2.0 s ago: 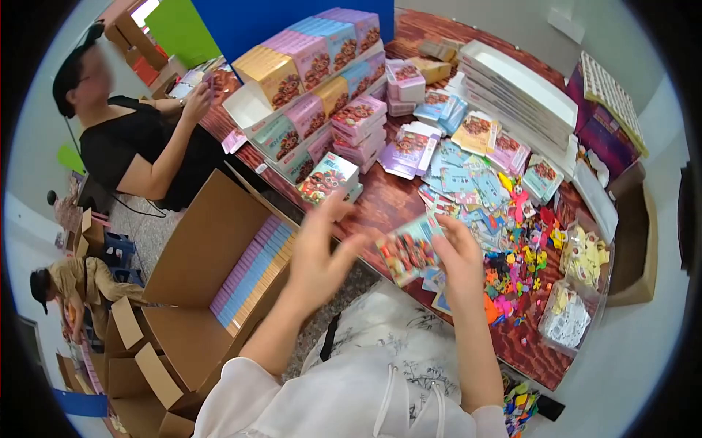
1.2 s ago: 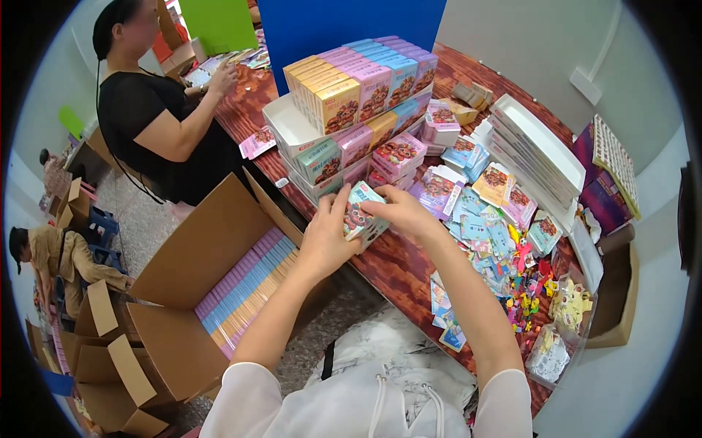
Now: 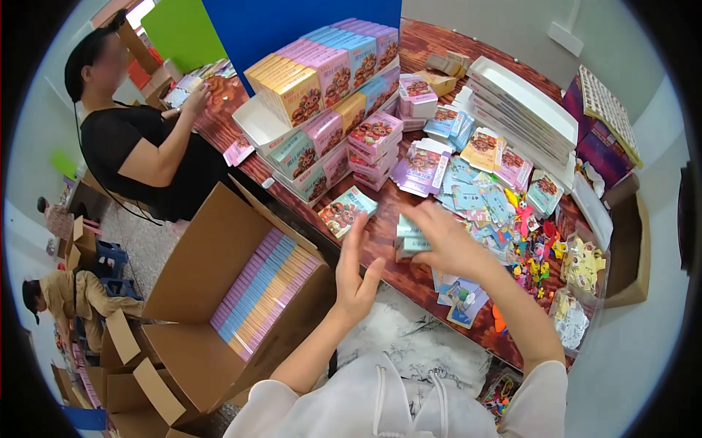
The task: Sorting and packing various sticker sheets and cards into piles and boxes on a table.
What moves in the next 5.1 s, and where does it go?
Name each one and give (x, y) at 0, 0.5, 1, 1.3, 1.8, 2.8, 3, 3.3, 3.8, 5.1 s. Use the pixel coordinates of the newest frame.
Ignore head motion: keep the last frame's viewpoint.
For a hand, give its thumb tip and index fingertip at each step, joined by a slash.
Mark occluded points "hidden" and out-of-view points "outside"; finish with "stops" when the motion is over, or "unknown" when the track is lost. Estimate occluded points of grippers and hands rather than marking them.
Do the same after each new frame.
stack of mint green boxes: (412, 237) (411, 250) (244, 112) (251, 102) (250, 103) (252, 103) (247, 103) (246, 107) (250, 117) (255, 121)
left hand: (380, 259)/(358, 217) (417, 269)/(391, 229) (252, 130)/(224, 122) (264, 129)/(246, 106) (265, 131)/(249, 110) (264, 135)/(238, 116) stops
right hand: (418, 261)/(404, 211) (423, 269)/(409, 217) (272, 142)/(235, 84) (261, 108)/(227, 84) (266, 105)/(228, 86) (267, 90)/(233, 87) (265, 85)/(230, 86) (259, 87)/(212, 88) (250, 99)/(225, 102) (259, 112)/(215, 109)

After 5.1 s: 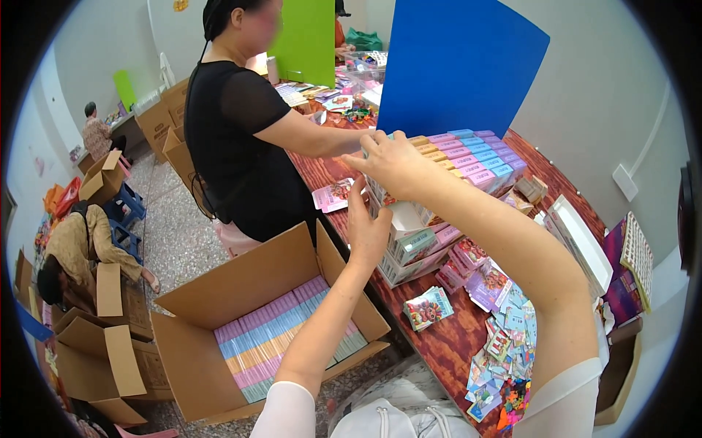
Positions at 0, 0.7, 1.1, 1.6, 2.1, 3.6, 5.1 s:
stack of mint green boxes: (380, 188) (384, 169) (387, 172) (380, 175) (385, 177) (382, 179) (386, 172)
left hand: (385, 209)/(361, 178) (397, 196)/(368, 165) (394, 192)/(378, 132) (382, 186)/(377, 139) (379, 183)/(387, 135) (394, 207)/(367, 155) (416, 339)/(419, 293)
right hand: (388, 183)/(348, 156) (412, 166)/(388, 138) (400, 155)/(386, 151) (401, 152)/(390, 150) (396, 152)/(388, 151) (400, 193)/(372, 144) (426, 309)/(426, 298)

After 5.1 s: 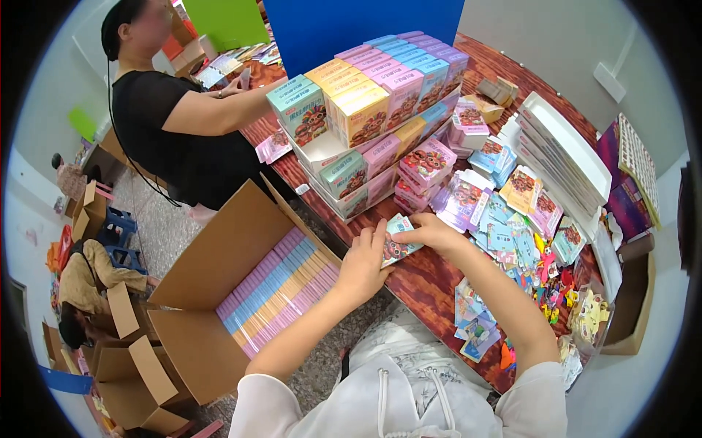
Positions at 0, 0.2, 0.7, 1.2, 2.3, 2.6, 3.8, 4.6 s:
smaller stack of mint green boxes: (398, 240) (408, 243) (414, 251) (404, 242) (311, 123) (313, 124) (310, 127) (307, 131)
left hand: (392, 273)/(382, 222) (403, 275)/(386, 223) (424, 281)/(399, 228) (365, 258)/(366, 227) (331, 168)/(322, 160) (321, 168)/(315, 161) (314, 174)/(317, 156) (316, 175)/(316, 159)
right hand: (394, 239)/(399, 226) (401, 254)/(407, 218) (426, 270)/(408, 220) (428, 262)/(397, 209) (350, 124)/(295, 91) (351, 121)/(297, 90) (349, 116)/(302, 99) (333, 126)/(305, 107)

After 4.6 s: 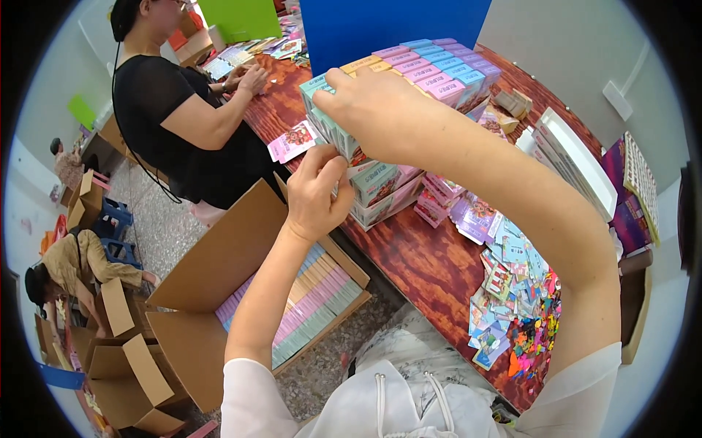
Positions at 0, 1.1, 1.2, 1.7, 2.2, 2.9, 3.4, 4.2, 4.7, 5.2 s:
smaller stack of mint green boxes: (342, 135) (335, 125) (340, 127) (369, 139) stops
white cardboard display tray: (582, 159) (582, 159) (582, 159) (582, 159) (580, 153) (393, 76) (406, 62) (431, 69) stops
purple printed box: (477, 217) (477, 217) (477, 217) (477, 217) (477, 217) (477, 217) (477, 217) (477, 217) (477, 194) (521, 251)
left hand: (342, 181)/(343, 165) (317, 97)/(318, 75) (316, 93)/(319, 78) (349, 99)/(344, 69) (380, 98)/(355, 59) (302, 72)/(312, 66) (340, 112)/(334, 107) (497, 223)/(491, 181) (479, 217)/(469, 171) (505, 265)/(526, 227)
right hand: (366, 131)/(338, 109) (334, 156)/(331, 100) (346, 143)/(345, 98) (517, 221)/(519, 210) (602, 183)/(600, 183) (462, 79)/(455, 79) (468, 78)/(459, 73) (491, 370)/(491, 355) (480, 372)/(481, 358) (504, 345)/(511, 329)

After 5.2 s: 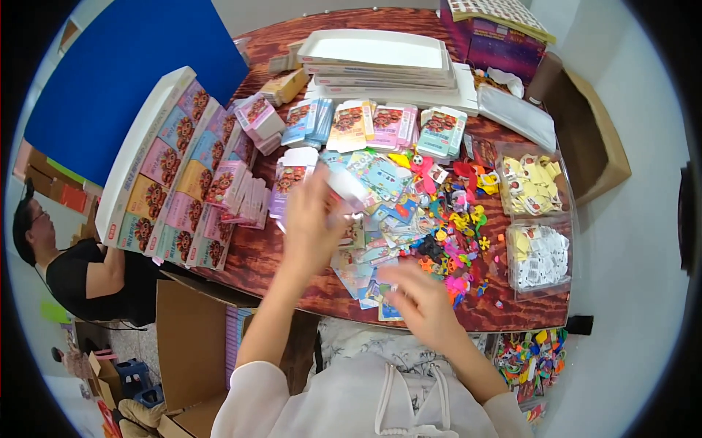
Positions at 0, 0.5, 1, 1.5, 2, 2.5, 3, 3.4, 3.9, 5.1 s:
purple printed box: (346, 189) (391, 281) (397, 299) (416, 297) (402, 315) (406, 321) (400, 324) (398, 293) (332, 258) (385, 281)
small illustrated card: hidden hidden hidden hidden hidden hidden hidden (390, 185) (389, 182) (402, 274)
left hand: (345, 213)/(324, 167) (394, 313)/(391, 266) (410, 310)/(414, 280) (399, 303)/(397, 270) (392, 317)/(386, 276) (398, 324)/(396, 274) (394, 317)/(405, 283) (380, 307)/(381, 256) (359, 283)/(336, 242) (381, 304)/(375, 257)
right hand: (391, 295)/(384, 276) (403, 286)/(404, 278) (417, 301)/(407, 283) (431, 283)/(439, 269) (424, 301)/(419, 293) (421, 300)/(421, 293) (424, 312)/(419, 293) (428, 273)/(420, 262) (396, 192)/(396, 176) (399, 260)/(403, 244)

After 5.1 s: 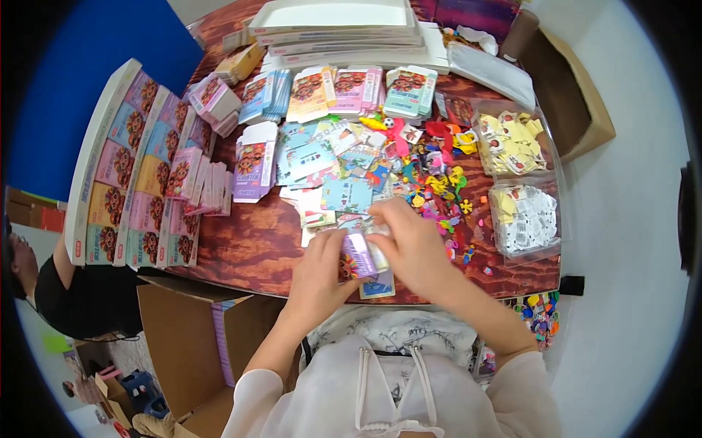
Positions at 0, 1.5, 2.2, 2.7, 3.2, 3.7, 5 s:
purple printed box: (360, 255) (361, 244) (380, 246) (364, 240) (367, 241) stops
small translucent gray toy: hidden (435, 165) (424, 220) (368, 217) (375, 217) hidden hidden
left hand: (359, 279)/(346, 231) (366, 271)/(347, 220) (385, 272)/(365, 228) (371, 257)/(346, 219) (384, 262)/(352, 221) stops
right hand: (372, 232)/(374, 213) (435, 161)/(441, 165) (450, 186)/(437, 190) (379, 207)/(379, 208) (400, 209)/(394, 206) (396, 241)/(389, 225) (393, 241)/(384, 223)

